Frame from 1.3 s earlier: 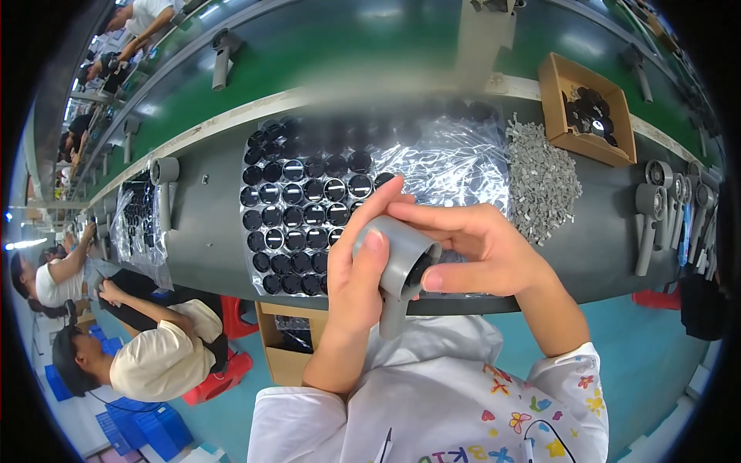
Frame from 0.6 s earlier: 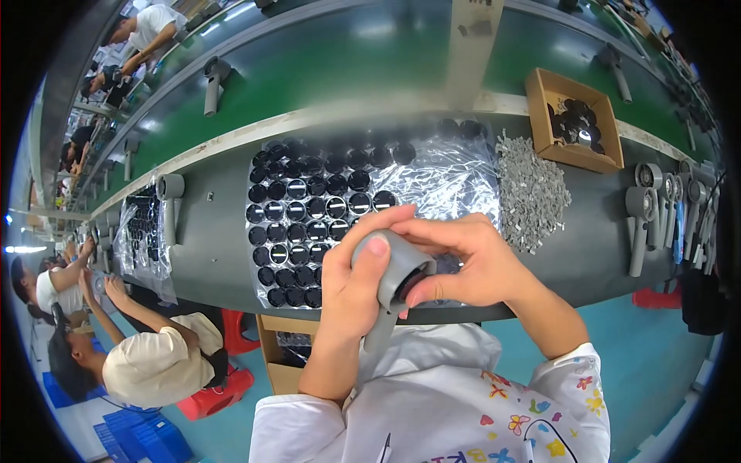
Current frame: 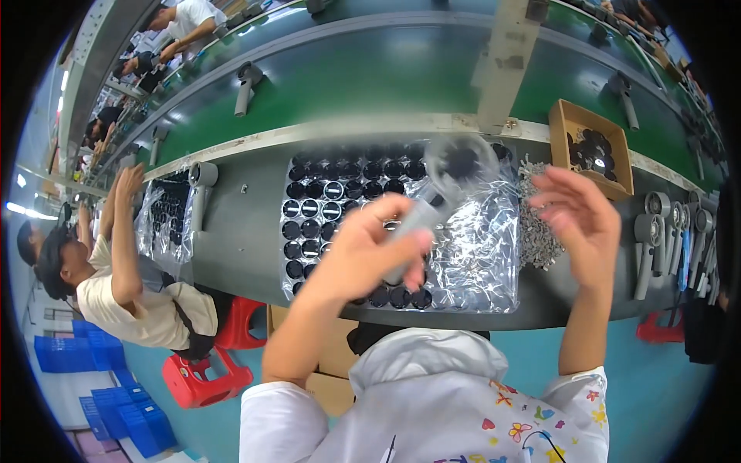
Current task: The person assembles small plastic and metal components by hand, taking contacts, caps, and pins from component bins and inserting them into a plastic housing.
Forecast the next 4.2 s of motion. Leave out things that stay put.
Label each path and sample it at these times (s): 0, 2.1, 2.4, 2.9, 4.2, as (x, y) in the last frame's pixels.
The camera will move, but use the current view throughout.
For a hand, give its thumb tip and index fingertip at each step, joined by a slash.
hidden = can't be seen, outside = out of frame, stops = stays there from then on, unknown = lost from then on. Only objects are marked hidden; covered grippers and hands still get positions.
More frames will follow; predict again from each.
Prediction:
gray handheld fan housing: (434, 197) (328, 67) stops
gray handheld fan housing: hidden (397, 235) (404, 236) (409, 235) (380, 232)
round black cap: (460, 163) (325, 49) stops
small gray plastic clip: hidden (460, 219) (423, 219) (434, 223) hidden
left hand: (432, 233)/(431, 222) (408, 253)/(382, 195) (417, 256)/(379, 202) (421, 260)/(386, 205) (382, 238)/(364, 205)
right hand: (553, 221)/(552, 176) (470, 224)/(465, 216) (446, 229)/(434, 214) (445, 239)/(431, 207) (436, 311)/(439, 305)

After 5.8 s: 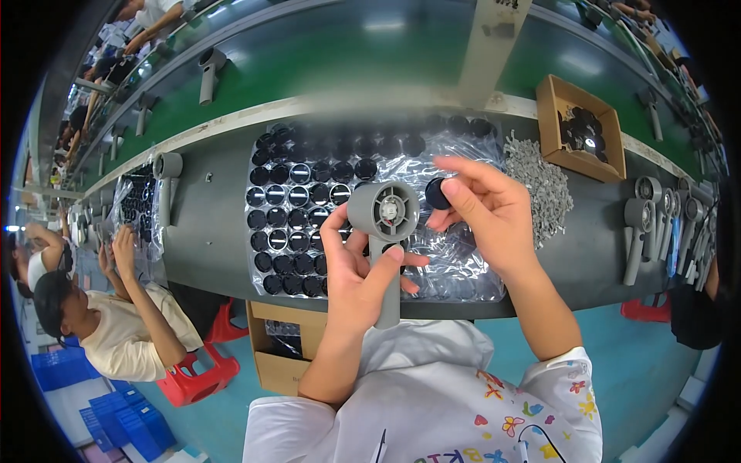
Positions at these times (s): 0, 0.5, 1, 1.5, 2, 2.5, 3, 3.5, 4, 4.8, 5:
gray handheld fan housing: (384, 234) (389, 231) (396, 235) (391, 232) (389, 231) (388, 230) (387, 229) (390, 227) (394, 223) stops
round black cap: (439, 193) (440, 195) (448, 181) (440, 181) (418, 193) (418, 197) (408, 205) (408, 205) (410, 201) stops
left hand: (397, 246)/(356, 203) (401, 245)/(362, 201) (409, 248)/(369, 204) (406, 244)/(362, 200) (408, 244)/(357, 200) (409, 242)/(357, 199) (410, 243)/(361, 201) (411, 239)/(366, 200) (413, 235)/(373, 196) (410, 231)/(373, 192) (411, 231)/(367, 192)
right hand: (447, 190)/(432, 168) (443, 203)/(428, 172) (452, 188)/(441, 157) (448, 194)/(441, 156) (432, 210)/(425, 178) (430, 213)/(425, 182) (426, 223)/(414, 197) (432, 233)/(412, 202) (431, 232)/(415, 195) (431, 217)/(424, 196) (430, 218)/(422, 197)

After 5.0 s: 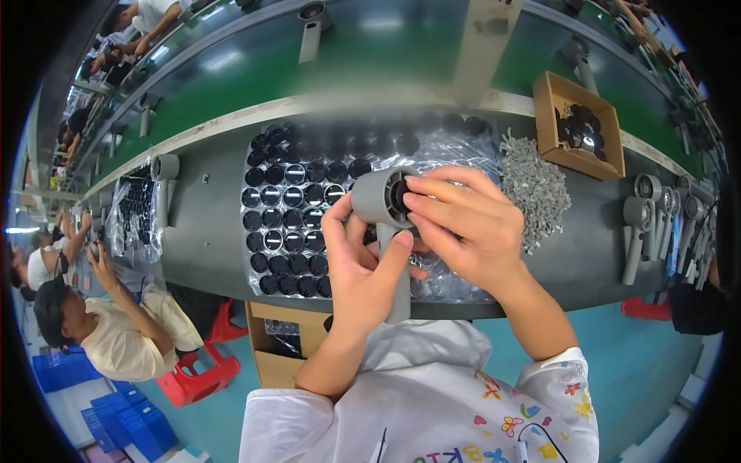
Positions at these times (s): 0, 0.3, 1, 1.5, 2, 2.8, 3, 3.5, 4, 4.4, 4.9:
gray handheld fan housing: (389, 221) (384, 221) (382, 223) (377, 229) (385, 240) (395, 244) (395, 246) (391, 251) (411, 254) (407, 251) (406, 258)
round black cap: (402, 197) (402, 196) (401, 199) (397, 212) (407, 246) (410, 262) (407, 267) (405, 274) (435, 234) (431, 225) (433, 253)
left hand: (404, 231)/(360, 192) (404, 232)/(359, 192) (404, 236)/(358, 193) (395, 228)/(353, 198) (405, 256)/(359, 209) (412, 272)/(366, 216) (406, 277)/(363, 218) (409, 280)/(359, 221) (421, 281)/(376, 211) (413, 271)/(373, 204) (399, 268)/(359, 197)
right hand: (423, 218)/(414, 197) (426, 216)/(416, 197) (422, 218)/(417, 202) (426, 234)/(408, 218) (428, 252)/(418, 213) (415, 268)/(394, 203) (421, 279)/(396, 204) (425, 275)/(392, 204) (435, 220)/(398, 197) (440, 212)/(394, 199) (413, 282)/(384, 197)

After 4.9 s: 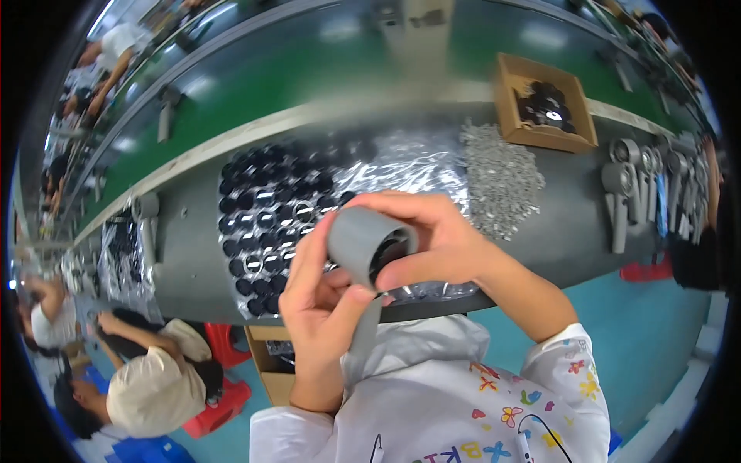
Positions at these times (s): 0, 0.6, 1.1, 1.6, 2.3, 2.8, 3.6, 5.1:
gray handheld fan housing: (368, 266) (386, 254) (269, 92) (277, 51) (251, 62) (207, 85) stops
gray handheld fan housing: (390, 28) (390, 28) (390, 28) (345, 28) (280, 36) (339, 219) (345, 222) (313, 242)
round black cap: (391, 258) (392, 260) (266, 62) (276, 32) (248, 41) (202, 62) stops
small gray plastic clip: hidden hidden hidden hidden (563, 194) (451, 183) hidden hidden
left hand: (366, 276)/(323, 212) (360, 317)/(353, 268) (265, 102)/(278, 114) (280, 64)/(260, 62) (314, 67)/(308, 58) (357, 249)/(292, 187) (366, 255)/(304, 205) (328, 250)/(297, 214)
right hand: (383, 288)/(346, 209) (412, 271)/(397, 191) (543, 213)/(547, 197) (544, 211)/(549, 206) (566, 194)/(568, 189) (468, 194)/(456, 176) (385, 240)/(341, 217) (412, 181)/(385, 174)

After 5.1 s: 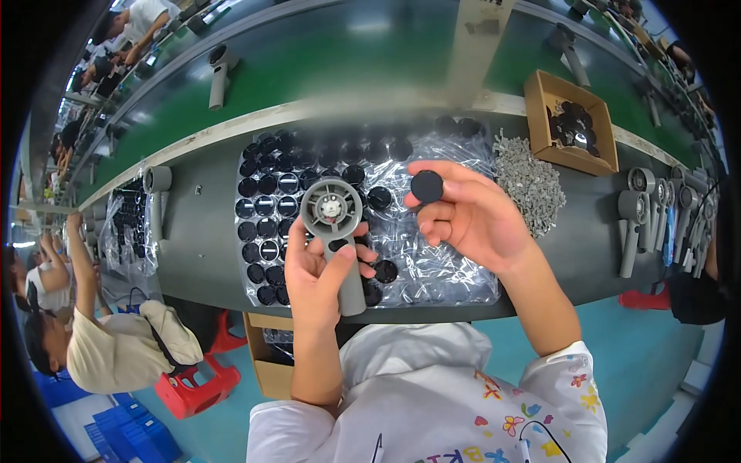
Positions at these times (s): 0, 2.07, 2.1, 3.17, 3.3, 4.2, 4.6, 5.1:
gray handheld fan housing: (338, 234) (395, 228) (395, 228) (380, 232) (379, 233) (403, 249) (400, 250) (394, 259)
round black cap: (426, 186) (413, 187) (413, 187) (395, 208) (390, 210) (411, 266) (407, 264) (404, 279)
left hand: (352, 244)/(322, 203) (411, 237)/(367, 188) (411, 237)/(367, 188) (401, 243)/(357, 192) (398, 243)/(360, 194) (413, 270)/(375, 216) (404, 269)/(372, 215) (406, 283)/(369, 225)
right hand: (448, 185)/(420, 174) (426, 200)/(413, 174) (426, 201)/(413, 175) (428, 220)/(401, 211) (429, 224)/(399, 216) (418, 258)/(401, 208) (416, 277)/(397, 206) (420, 285)/(391, 212)

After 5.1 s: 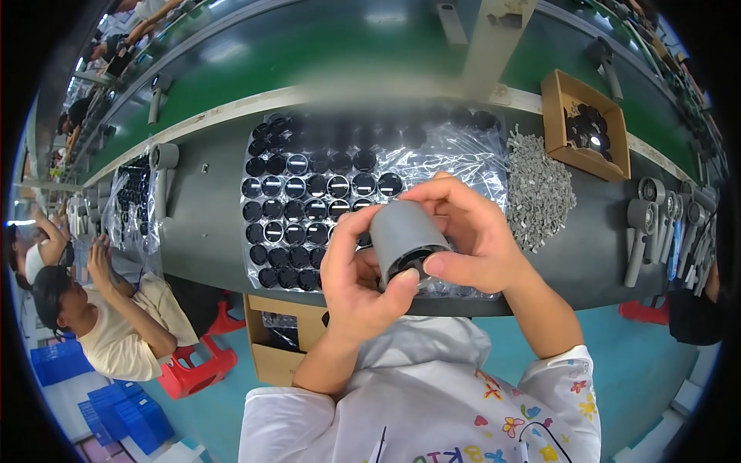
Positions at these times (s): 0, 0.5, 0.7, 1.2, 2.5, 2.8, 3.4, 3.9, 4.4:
gray handheld fan housing: (408, 245) (392, 240) (323, 212) (336, 48) (281, 17) stops
gray handheld fan housing: (452, 23) (452, 23) (452, 23) (452, 23) (369, 11) (296, 93) (378, 194) (381, 197) (383, 201)
round black cap: (417, 267) (361, 244) (291, 219) (333, 27) (278, 12) stops
small gray plastic clip: hidden hidden hidden hidden (564, 224) (552, 213) (398, 186) stops
left hand: (415, 272)/(381, 210) (360, 258)/(345, 192) (305, 223)/(275, 166) (332, 39)/(317, 40) (335, 15)/(329, 22) (322, 85)/(335, 83) (400, 216)/(378, 175) (401, 218)/(376, 174) (405, 224)/(379, 178)
right hand: (430, 276)/(405, 198) (482, 227)/(478, 163) (584, 205)/(588, 184) (547, 251)/(551, 248) (563, 224)/(565, 210) (564, 212)/(572, 207) (411, 190)/(414, 181) stops

